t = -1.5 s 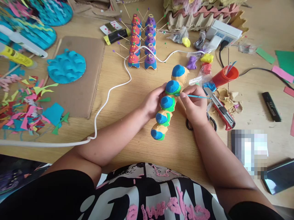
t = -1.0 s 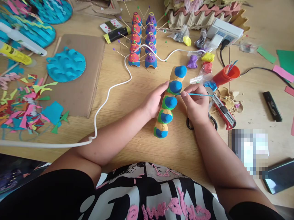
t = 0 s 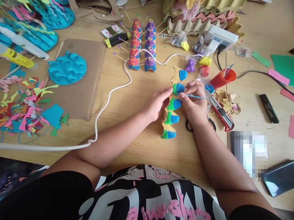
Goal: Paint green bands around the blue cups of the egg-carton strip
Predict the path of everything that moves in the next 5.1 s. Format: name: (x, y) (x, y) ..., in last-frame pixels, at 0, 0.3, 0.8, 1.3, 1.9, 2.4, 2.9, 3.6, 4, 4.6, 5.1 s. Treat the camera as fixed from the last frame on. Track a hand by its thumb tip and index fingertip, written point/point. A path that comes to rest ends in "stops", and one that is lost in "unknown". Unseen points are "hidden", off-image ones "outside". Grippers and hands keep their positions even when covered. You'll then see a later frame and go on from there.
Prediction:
thin blue paintbrush: (192, 96) (194, 95) (204, 92) (205, 103) (204, 103) (204, 102) (203, 101) (209, 98) (210, 95) (193, 94) (194, 95)
right hand: (179, 94)/(183, 95) (182, 93)/(186, 93) (196, 86)/(194, 88) (200, 91)/(192, 83) (200, 91)/(189, 86) (200, 91)/(190, 86) (200, 89)/(189, 86) (207, 88)/(198, 82) (203, 87)/(202, 88) (180, 93)/(179, 93) (183, 92)/(182, 97)

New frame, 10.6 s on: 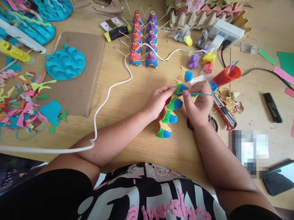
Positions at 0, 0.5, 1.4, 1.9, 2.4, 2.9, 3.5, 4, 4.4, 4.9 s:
left hand: (179, 85)/(177, 89) (180, 86)/(178, 90) (180, 87)/(179, 90) (180, 86)/(178, 89) (180, 86)/(178, 89) (179, 85)/(176, 89) (178, 84)/(176, 89) (176, 82)/(176, 87) (174, 80)/(174, 86) (165, 75)/(172, 84)

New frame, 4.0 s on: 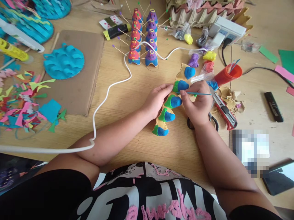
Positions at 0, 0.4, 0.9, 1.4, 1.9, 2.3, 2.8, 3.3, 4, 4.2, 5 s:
left hand: (176, 80)/(176, 86) (174, 78)/(174, 84) (165, 73)/(172, 83) (170, 77)/(174, 84) (166, 72)/(175, 83) (165, 72)/(174, 84) (168, 73)/(173, 86) (169, 73)/(175, 85) (168, 75)/(174, 84) (169, 79)/(173, 85) (167, 81)/(172, 83)
right hand: (180, 91)/(184, 94) (183, 90)/(186, 93) (183, 89)/(185, 92) (180, 93)/(184, 97) (178, 93)/(181, 95) (178, 92)/(182, 97) stops

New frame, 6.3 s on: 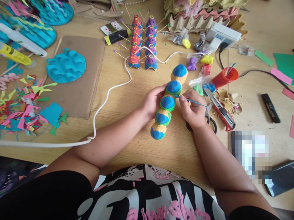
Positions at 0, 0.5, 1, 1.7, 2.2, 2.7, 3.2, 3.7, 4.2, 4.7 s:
blue and green egg-carton strip: (168, 103) (168, 103) (169, 103) (168, 103) (168, 104) (168, 105) (168, 106) (170, 104) (172, 104) (175, 105)
thin blue paintbrush: (192, 101) (190, 99) (190, 98) (193, 100) (194, 100) (195, 99) (195, 96) (195, 98) (198, 98) (195, 99)
left hand: (164, 80)/(171, 85) (167, 82)/(172, 86) (164, 81)/(171, 86) (167, 82)/(171, 88) (167, 79)/(173, 89) (171, 79)/(174, 92) stops
right hand: (180, 96)/(180, 104) (179, 94)/(179, 101) (179, 94)/(179, 101) (181, 95)/(181, 103) (183, 95)/(182, 103) (184, 95)/(184, 103) (182, 93)/(183, 100) (185, 94)/(186, 103) (190, 92)/(187, 101) (182, 94)/(185, 98)

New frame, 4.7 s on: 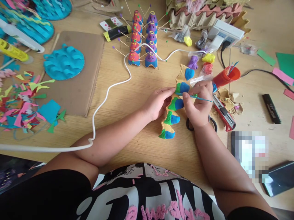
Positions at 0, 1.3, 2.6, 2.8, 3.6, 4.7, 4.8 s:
thin blue paintbrush: (196, 98) (196, 95) (197, 93) (195, 93) (197, 94) (200, 94) (200, 93)
right hand: (183, 93)/(185, 97) (184, 93)/(187, 93) stops

